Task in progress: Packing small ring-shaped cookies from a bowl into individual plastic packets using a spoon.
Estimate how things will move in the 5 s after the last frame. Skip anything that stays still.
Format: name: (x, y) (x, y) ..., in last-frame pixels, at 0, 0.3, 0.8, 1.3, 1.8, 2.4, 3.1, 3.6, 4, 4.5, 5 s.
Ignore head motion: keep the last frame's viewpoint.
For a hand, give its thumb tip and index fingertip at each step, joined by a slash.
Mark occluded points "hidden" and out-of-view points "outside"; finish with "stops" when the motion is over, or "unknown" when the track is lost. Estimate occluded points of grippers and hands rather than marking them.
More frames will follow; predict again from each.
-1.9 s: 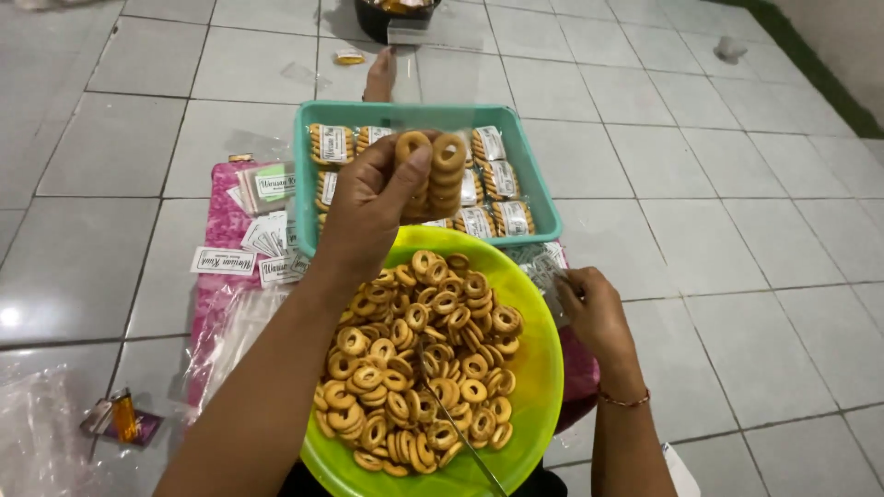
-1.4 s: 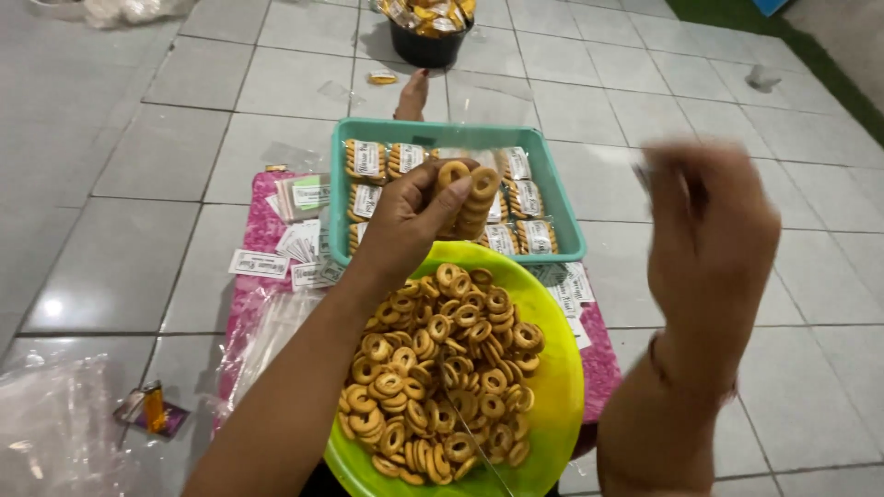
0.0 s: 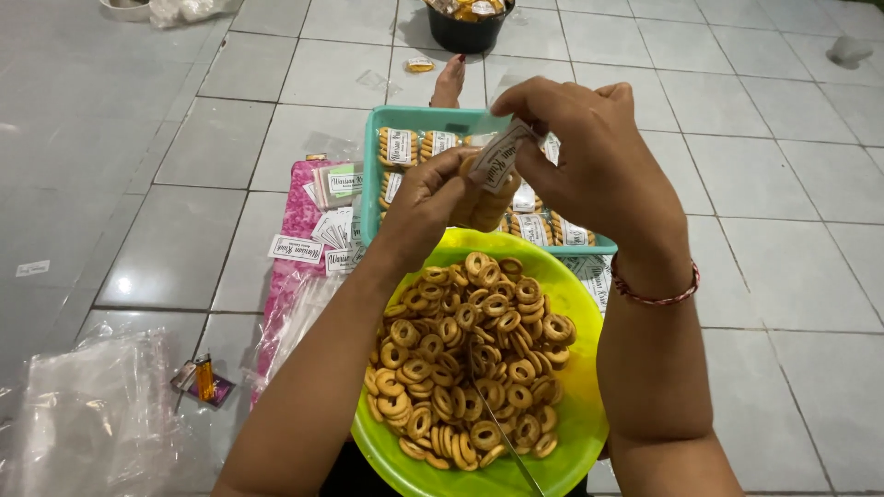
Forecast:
clear plastic packet of ring cookies: (486, 191) (485, 194) (492, 191) (486, 180) (479, 152) (486, 170) (467, 167) (473, 171) (476, 175) (474, 179) (475, 184)
white printed paper label: (499, 156) (500, 166) (499, 166) (493, 153) (485, 117) (494, 147) (488, 147) (495, 154) (496, 162) stops
left hand: (477, 174)/(503, 161) (473, 177)/(503, 165) (487, 174)/(501, 170) (477, 165)/(491, 158) (462, 148)/(476, 125) (463, 151)/(487, 143) (454, 181)/(479, 158) (467, 165)/(478, 162) (470, 168)/(478, 166) (468, 165)/(480, 165) (477, 179)/(490, 165)
right hand: (516, 147)/(499, 125) (523, 139)/(500, 127) (491, 151)/(493, 122) (486, 108)/(506, 62) (520, 86)/(542, 30) (511, 103)/(519, 84) (479, 180)/(493, 161) (474, 185)/(484, 161) (469, 192)/(473, 157) (473, 193)/(474, 179) (483, 190)/(492, 184)

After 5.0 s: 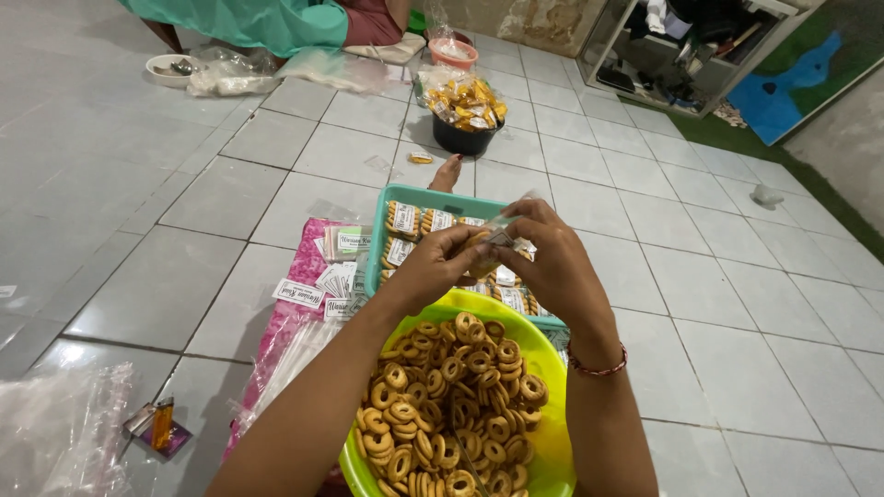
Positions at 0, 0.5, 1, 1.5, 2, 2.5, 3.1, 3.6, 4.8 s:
right hand: (491, 252)/(499, 248) (494, 256)/(504, 251) (491, 258)/(499, 254) (496, 256)/(499, 252) (492, 250)/(500, 252) (490, 248)/(498, 249) (484, 261)/(500, 250) (484, 263)/(485, 254) (510, 234)/(514, 189)

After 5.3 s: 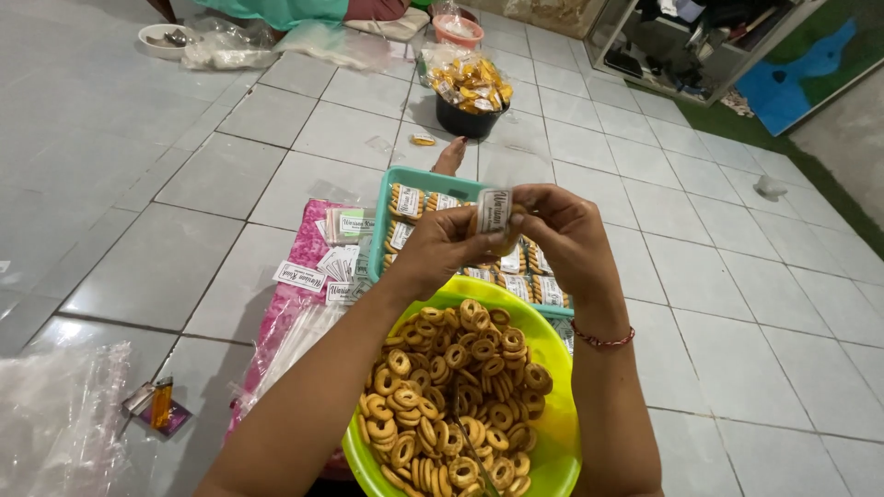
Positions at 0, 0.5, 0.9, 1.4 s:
clear plastic packet of ring cookies: (495, 221) (494, 223) (499, 226) (497, 258)
white printed paper label: (495, 210) (489, 207) (489, 211) (495, 239)
left hand: (499, 239)/(503, 223) (491, 223)/(497, 204) (497, 231)/(499, 218) (497, 257)/(499, 240)
right hand: (515, 218)/(508, 202) (505, 208)/(519, 186) (534, 172)/(532, 146) (522, 228)/(519, 216)

